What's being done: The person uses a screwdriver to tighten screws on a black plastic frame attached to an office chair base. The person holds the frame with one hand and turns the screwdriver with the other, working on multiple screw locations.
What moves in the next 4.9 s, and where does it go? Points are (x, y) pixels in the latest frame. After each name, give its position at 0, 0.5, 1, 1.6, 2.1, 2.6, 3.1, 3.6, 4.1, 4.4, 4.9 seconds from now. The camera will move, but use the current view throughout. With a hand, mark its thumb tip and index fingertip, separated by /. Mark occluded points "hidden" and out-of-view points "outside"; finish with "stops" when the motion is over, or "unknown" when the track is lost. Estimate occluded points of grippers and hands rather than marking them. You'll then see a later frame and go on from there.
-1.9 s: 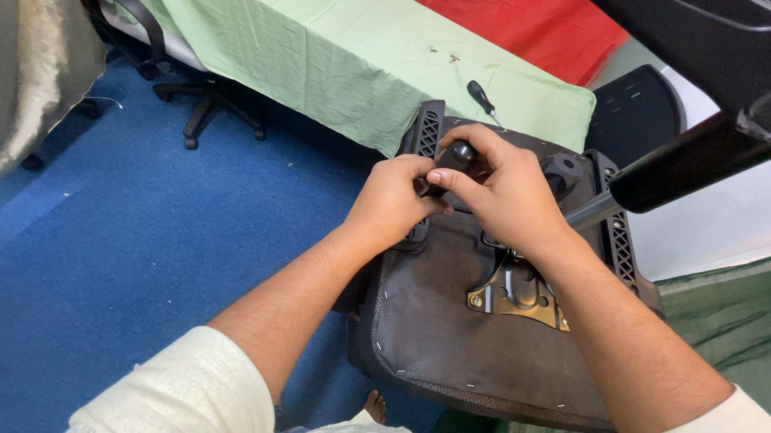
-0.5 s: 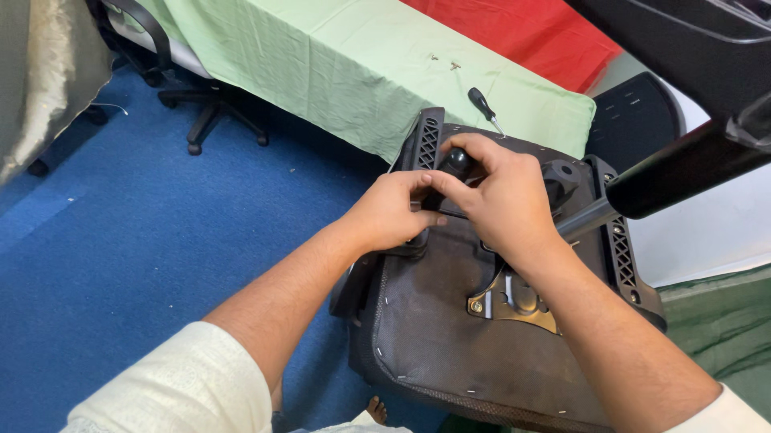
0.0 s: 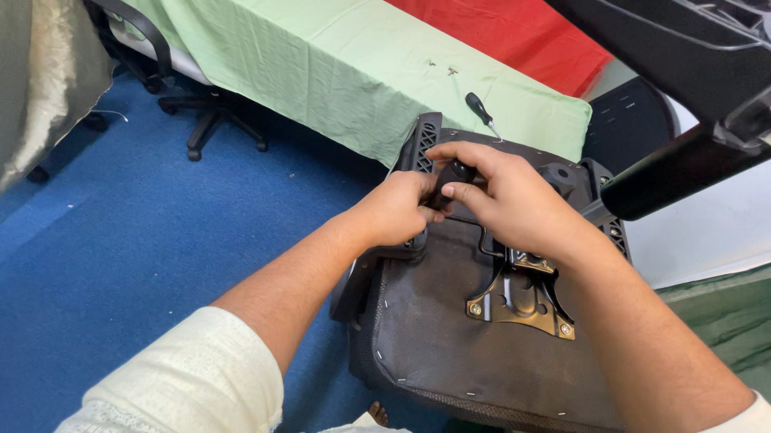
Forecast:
large black-handled screwdriver: (443, 192) (449, 185) (452, 185) (451, 180) (445, 175) (436, 180) (432, 179) (440, 178) (450, 166) stops
left hand: (438, 217)/(443, 208) (459, 210)/(447, 195) (452, 218)/(448, 203) (446, 218)/(450, 206) (454, 205)/(439, 196) (442, 221)/(436, 212) (448, 202)/(432, 197) (450, 210)/(442, 205) (445, 206)/(441, 188) stops
right hand: (443, 190)/(430, 154) (442, 190)/(441, 160) (453, 187)/(455, 159) (448, 188)/(451, 157) (430, 178)/(445, 154) (431, 185)/(427, 157) (423, 185)/(427, 161) (435, 190)/(437, 152) (448, 175)/(448, 129) stops

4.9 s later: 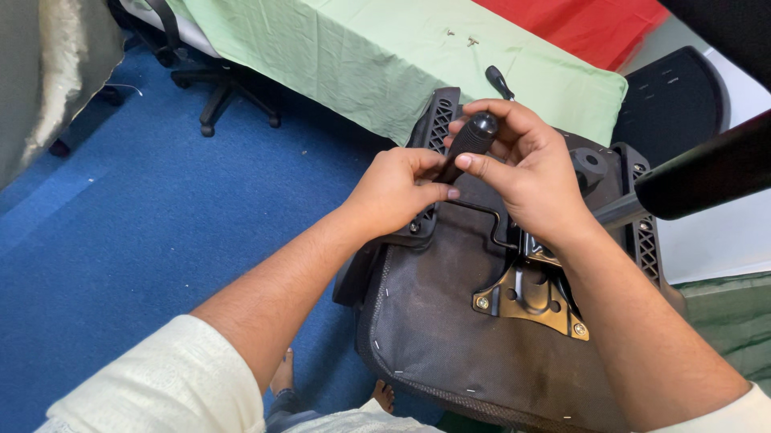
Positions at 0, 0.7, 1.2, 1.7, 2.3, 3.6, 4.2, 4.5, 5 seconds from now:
large black-handled screwdriver: (463, 153) (461, 157) (458, 162) (465, 171) (477, 184) (506, 205) (531, 262) (525, 264) (533, 259)
left hand: (455, 196)/(453, 178) (459, 205)/(448, 180) (460, 200)/(452, 178) (464, 208)/(458, 187) (395, 239)/(391, 223) (410, 255)/(396, 209) (509, 240)/(508, 270) (518, 242)/(489, 277) (524, 241)/(514, 273)
right hand: (464, 161)/(468, 112) (456, 167)/(469, 124) (454, 175)/(461, 123) (465, 175)/(458, 132) (472, 205)/(471, 162) (508, 219)/(524, 183) (558, 248)/(556, 241) (591, 250)/(582, 259) (563, 257)/(566, 265)

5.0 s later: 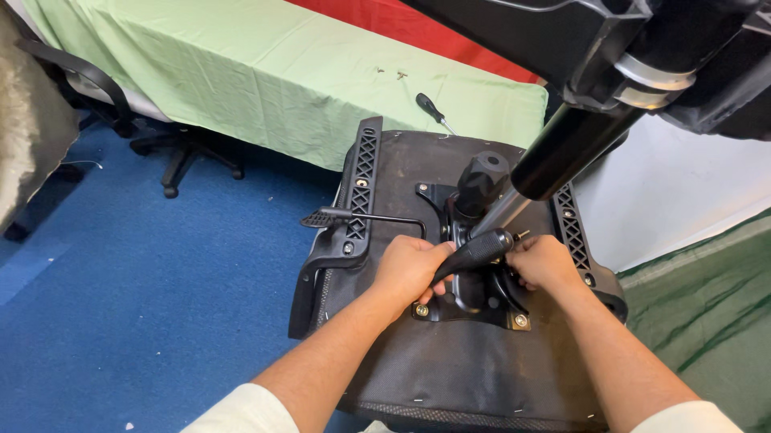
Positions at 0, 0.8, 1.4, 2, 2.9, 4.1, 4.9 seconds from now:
large black-handled screwdriver: (464, 257) (479, 286) (446, 230) (477, 219) (449, 172) (421, 188) (423, 155)
small metal screw: hidden (475, 258) (429, 211) (395, 172) (377, 181) hidden (381, 182)
left hand: (454, 243)/(450, 273) (481, 270)/(469, 285) (430, 219)/(434, 238) (403, 178)/(402, 171) (377, 175)/(377, 174) (377, 159)/(375, 161) (384, 173)/(379, 172)
right hand: (508, 257)/(513, 264) (481, 245)/(482, 245) (468, 243)/(451, 212) (486, 177)/(478, 189) (450, 130)/(443, 143) (401, 169)/(403, 169) (417, 119)/(419, 136)

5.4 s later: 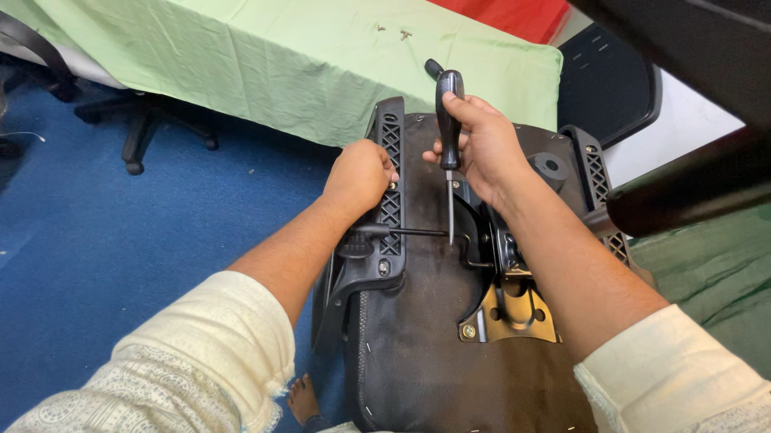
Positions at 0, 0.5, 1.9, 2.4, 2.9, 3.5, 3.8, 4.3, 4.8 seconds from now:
large black-handled screwdriver: (449, 142) (451, 122) (437, 105) (425, 102) (425, 103) (432, 110) (420, 110) stops
left hand: (396, 178)/(388, 176) (394, 180)/(390, 177) (387, 183)/(387, 178) (386, 182)/(385, 178) (385, 182)/(384, 178) (385, 184)/(385, 180) (386, 185)/(385, 179) (410, 152)/(410, 124) (428, 149)/(396, 139)
right hand: (448, 93)/(450, 112) (463, 77)/(456, 87) (458, 83)/(463, 43) (441, 92)/(438, 41) (439, 98)/(440, 42) (449, 102)/(454, 49) (436, 112)/(431, 41) (403, 99)/(439, 71) (417, 114)/(417, 60)

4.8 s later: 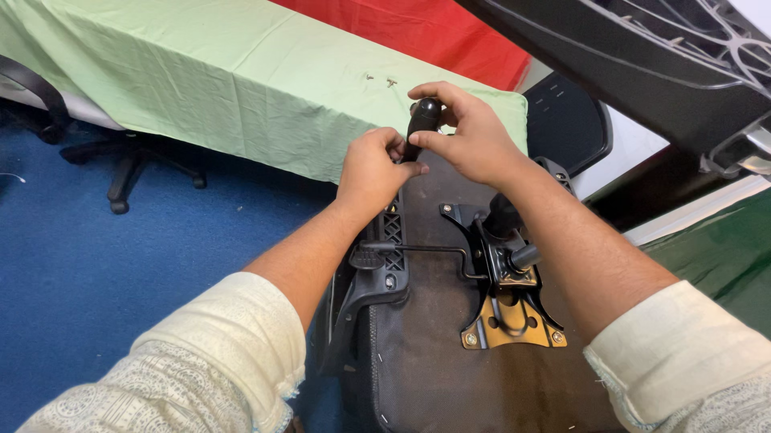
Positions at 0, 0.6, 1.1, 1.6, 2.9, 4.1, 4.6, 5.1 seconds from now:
left hand: (423, 172)/(394, 163) (429, 173)/(399, 160) (425, 177)/(402, 166) (419, 175)/(415, 150) (420, 179)/(407, 154) (422, 163)/(416, 147) (422, 170)/(409, 148) (424, 178)/(417, 157)
right hand: (415, 141)/(414, 96) (423, 140)/(414, 101) (410, 152)/(421, 119) (408, 144)/(415, 109) (404, 136)/(426, 117) (408, 125)/(420, 123) (409, 126)/(420, 122) (411, 128)/(426, 126)

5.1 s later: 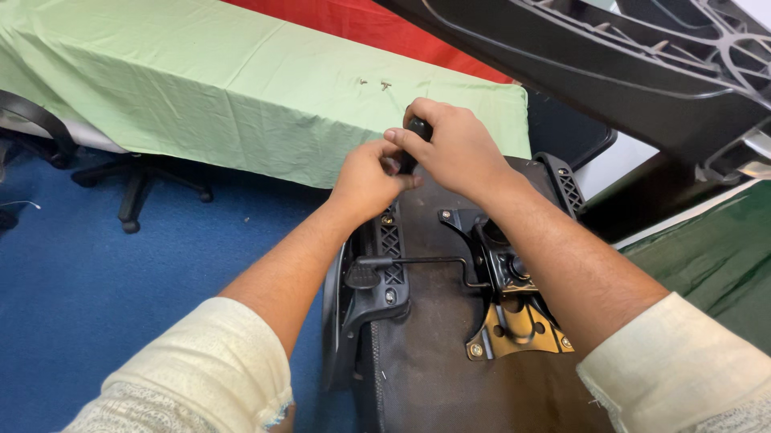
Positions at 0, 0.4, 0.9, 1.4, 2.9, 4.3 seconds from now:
right hand: (397, 138)/(413, 134) (397, 142)/(410, 127) (388, 139)/(389, 106) (391, 128)/(389, 96) (392, 141)/(415, 121) (387, 141)/(419, 120)

